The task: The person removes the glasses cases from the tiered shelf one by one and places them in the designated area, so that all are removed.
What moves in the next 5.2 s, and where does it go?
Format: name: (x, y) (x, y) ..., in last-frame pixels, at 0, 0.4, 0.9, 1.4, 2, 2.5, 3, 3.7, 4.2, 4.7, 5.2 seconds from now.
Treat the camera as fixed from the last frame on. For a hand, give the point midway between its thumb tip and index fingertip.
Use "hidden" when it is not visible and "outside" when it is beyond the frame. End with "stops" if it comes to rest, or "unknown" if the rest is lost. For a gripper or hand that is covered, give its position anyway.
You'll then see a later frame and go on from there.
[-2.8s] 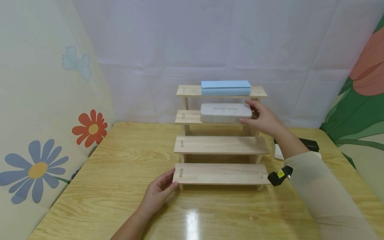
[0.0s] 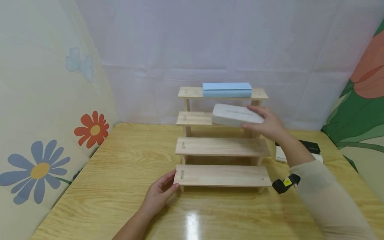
light grey glasses case with lettering: (238, 116) (247, 117) (259, 117) (269, 117) (283, 118) (293, 121) (303, 127) (306, 138) (304, 148) (302, 157) (302, 165)
right hand: (232, 115) (241, 117) (253, 116) (263, 118) (277, 118) (288, 121) (297, 126) (300, 139) (298, 148) (296, 157) (295, 165)

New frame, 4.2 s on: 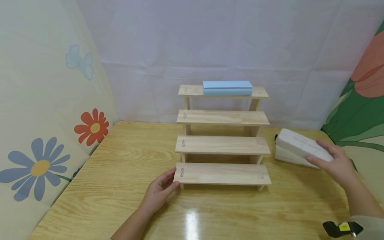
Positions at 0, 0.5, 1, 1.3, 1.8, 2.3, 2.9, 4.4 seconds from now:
light grey glasses case with lettering: (304, 147) (302, 156) (302, 163) (300, 167) (300, 172) (299, 173) (299, 173) (300, 170)
right hand: (298, 147) (296, 156) (295, 164) (293, 167) (292, 169) (291, 172) (291, 171) (296, 168)

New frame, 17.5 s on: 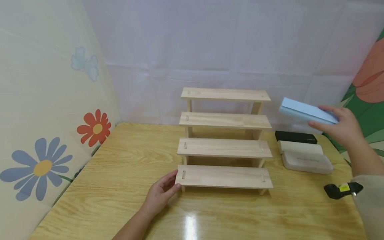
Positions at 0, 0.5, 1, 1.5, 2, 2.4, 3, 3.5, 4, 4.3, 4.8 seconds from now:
light blue glasses case: (308, 113) (310, 120) (311, 130) (313, 139) (314, 150) (315, 156) (314, 168) (313, 177) (313, 182) stops
right hand: (300, 113) (301, 120) (303, 130) (305, 140) (306, 150) (307, 157) (306, 169) (304, 175) (304, 180) stops

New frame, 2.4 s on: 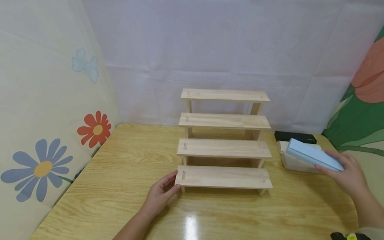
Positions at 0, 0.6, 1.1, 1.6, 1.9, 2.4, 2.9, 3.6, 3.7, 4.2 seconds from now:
light blue glasses case: (314, 156) (314, 169) (313, 177) (312, 182) (312, 183) (311, 183) (310, 184) (312, 182) stops
right hand: (306, 157) (305, 169) (304, 175) (304, 180) (303, 180) (302, 181) (302, 181) (307, 179) (309, 179) (314, 179)

